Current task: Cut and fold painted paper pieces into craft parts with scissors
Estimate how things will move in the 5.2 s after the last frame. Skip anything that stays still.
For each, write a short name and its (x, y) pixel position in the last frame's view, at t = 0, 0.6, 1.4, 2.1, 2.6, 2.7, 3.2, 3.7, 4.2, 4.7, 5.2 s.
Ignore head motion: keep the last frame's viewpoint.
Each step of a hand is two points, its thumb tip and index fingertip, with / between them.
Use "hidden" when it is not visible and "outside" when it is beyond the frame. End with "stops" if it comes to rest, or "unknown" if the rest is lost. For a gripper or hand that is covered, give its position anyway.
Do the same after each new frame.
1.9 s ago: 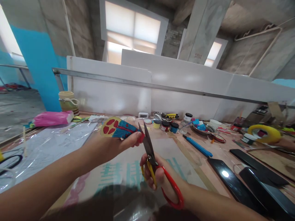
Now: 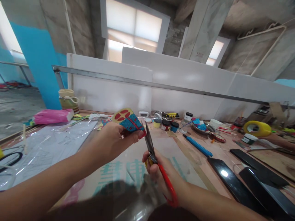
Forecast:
blue, red and yellow painted paper piece with white back: (130, 122) (128, 119) (130, 121) (130, 122) (129, 122) (129, 122) (129, 122) (130, 121) (134, 124) (139, 131) (138, 130)
left hand: (142, 132)/(133, 143) (141, 133)/(133, 143) (143, 137)/(133, 147) (144, 138)/(133, 148) (144, 138)/(136, 148) (144, 139)/(136, 149) (142, 138)/(135, 146) (142, 133)/(134, 146) (140, 131)/(132, 146) (143, 137)/(134, 153) (145, 137)/(138, 151)
right hand: (152, 165)/(143, 163) (154, 166)/(142, 162) (154, 172)/(142, 159) (153, 167)/(143, 162) (152, 167)/(144, 164) (152, 167)/(144, 165) (145, 166)/(146, 165) (145, 166)/(147, 165) (150, 167)/(144, 163) stops

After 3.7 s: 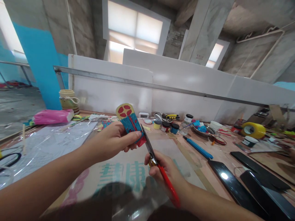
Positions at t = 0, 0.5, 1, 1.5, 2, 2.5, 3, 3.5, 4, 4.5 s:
blue, red and yellow painted paper piece with white back: (130, 123) (134, 126) (139, 132) (139, 132) (138, 130) (143, 141) (143, 142) (143, 142) (143, 142) (142, 145)
left hand: (142, 135)/(134, 147) (140, 133)/(132, 148) (144, 139)/(135, 155) (146, 139)/(138, 153) (143, 137)/(133, 149) (142, 136)/(133, 150) (144, 136)/(134, 149) (145, 136)/(134, 150) (142, 135)/(131, 147) (142, 134)/(135, 145)
right hand: (146, 169)/(147, 167) (151, 169)/(144, 165) (153, 167)/(145, 166) (151, 169)/(145, 166) (150, 165)/(145, 166) (152, 171)/(140, 163) (152, 171)/(140, 164) (148, 168)/(143, 167) (150, 165)/(143, 166) (155, 169)/(142, 165)

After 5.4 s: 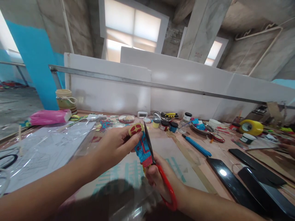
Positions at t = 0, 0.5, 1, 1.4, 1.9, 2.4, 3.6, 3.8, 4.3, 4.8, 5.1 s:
blue, red and yellow painted paper piece with white back: (142, 145) (142, 146) (140, 147) (144, 157) (145, 158) (144, 159) (131, 162) (126, 162) (118, 162) (109, 168) (110, 169)
left hand: (141, 134)/(133, 148) (142, 134)/(134, 147) (140, 130)/(131, 147) (146, 139)/(137, 154) (146, 139)/(138, 154) (147, 139)/(137, 154) (144, 139)/(129, 151) (141, 138)/(127, 148) (137, 141)/(119, 149) (132, 148)/(116, 154) (133, 149)/(117, 155)
right hand: (152, 168)/(142, 167) (150, 167)/(139, 163) (150, 168)/(141, 166) (155, 168)/(135, 151) (157, 168)/(136, 160) (154, 168)/(137, 162) (152, 167)/(143, 165) (149, 169)/(145, 166) (141, 171)/(145, 166) (144, 178)/(145, 166) (144, 177)/(144, 169)

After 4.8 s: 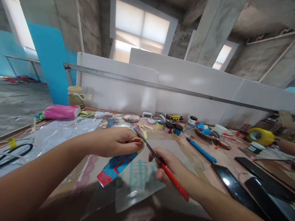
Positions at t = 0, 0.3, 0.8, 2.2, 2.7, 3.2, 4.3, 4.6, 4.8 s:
red and yellow handled scissors: (159, 161) (160, 162) (161, 157) (166, 144) stops
blue, red and yellow painted paper piece with white back: (119, 164) (120, 165) (120, 161) (137, 147) (128, 122) (142, 135) (142, 144) (145, 141) (148, 148)
left hand: (141, 147)/(126, 151) (142, 147)/(127, 152) (142, 146)/(125, 150) (151, 128)/(141, 141) (134, 109)/(128, 119) (144, 133)/(137, 135) (142, 138)/(138, 142) (143, 137)/(143, 134) (147, 145)/(146, 149)
right hand: (151, 177)/(151, 165) (150, 176)/(150, 168) (149, 170)/(155, 165) (140, 148)/(143, 146) unknown

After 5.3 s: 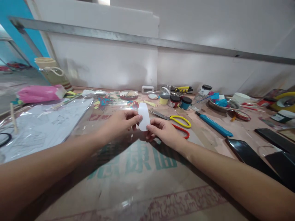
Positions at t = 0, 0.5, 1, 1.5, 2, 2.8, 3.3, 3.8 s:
blue, red and yellow painted paper piece with white back: (144, 117) (145, 127) (146, 127) (146, 126) (147, 126) (146, 129) (153, 135) (153, 136)
left hand: (143, 118)/(139, 125) (145, 130)/(145, 132) (145, 133)/(145, 137) (145, 133)/(146, 136) (144, 133)/(147, 137) (143, 131)/(142, 134) (140, 138)/(141, 143) (141, 140)/(141, 144)
right hand: (144, 126)/(147, 129) (145, 129)/(147, 136) (143, 136)/(147, 138) (145, 135)/(147, 137) (145, 134)/(149, 138) (149, 129)/(149, 134) unknown

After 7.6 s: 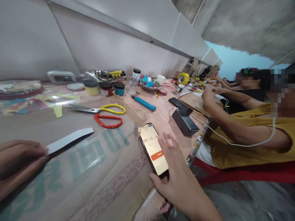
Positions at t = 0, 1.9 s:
black smartphone: (154, 149) (155, 125)
right hand: (153, 172)/(159, 138) (151, 126)/(150, 111)

